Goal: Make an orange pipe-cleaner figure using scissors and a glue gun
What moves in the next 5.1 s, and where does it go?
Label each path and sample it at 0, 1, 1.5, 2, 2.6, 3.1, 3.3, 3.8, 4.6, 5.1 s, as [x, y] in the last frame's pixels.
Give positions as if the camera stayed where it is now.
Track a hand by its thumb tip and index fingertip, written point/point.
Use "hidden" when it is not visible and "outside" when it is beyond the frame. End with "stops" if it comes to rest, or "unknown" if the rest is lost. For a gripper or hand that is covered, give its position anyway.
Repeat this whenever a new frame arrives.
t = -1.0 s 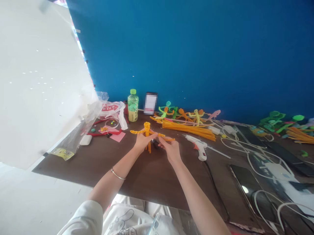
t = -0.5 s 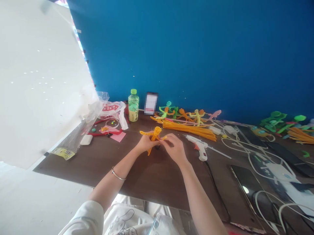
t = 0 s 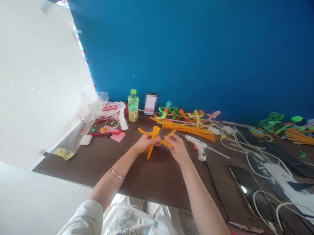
orange pipe-cleaner figure: [154, 136] [149, 134] [149, 134] [147, 134] [151, 135] [155, 140] [152, 138] [147, 133] [155, 140] [150, 135]
left hand: [160, 139]/[160, 138] [156, 133]/[154, 133] [155, 132]/[154, 132] [154, 131]/[151, 132] [158, 134]/[155, 134] [162, 144]/[161, 142] [160, 140]/[158, 139] [154, 131]/[151, 131] [162, 144]/[162, 141] [158, 135]/[155, 135]
right hand: [165, 137]/[166, 138] [159, 138]/[156, 142] [160, 141]/[159, 139] [159, 141]/[155, 139] [167, 138]/[162, 135] [165, 136]/[166, 136] [160, 140]/[161, 140] [159, 140]/[159, 139] [165, 137]/[165, 140] [159, 139]/[160, 142]

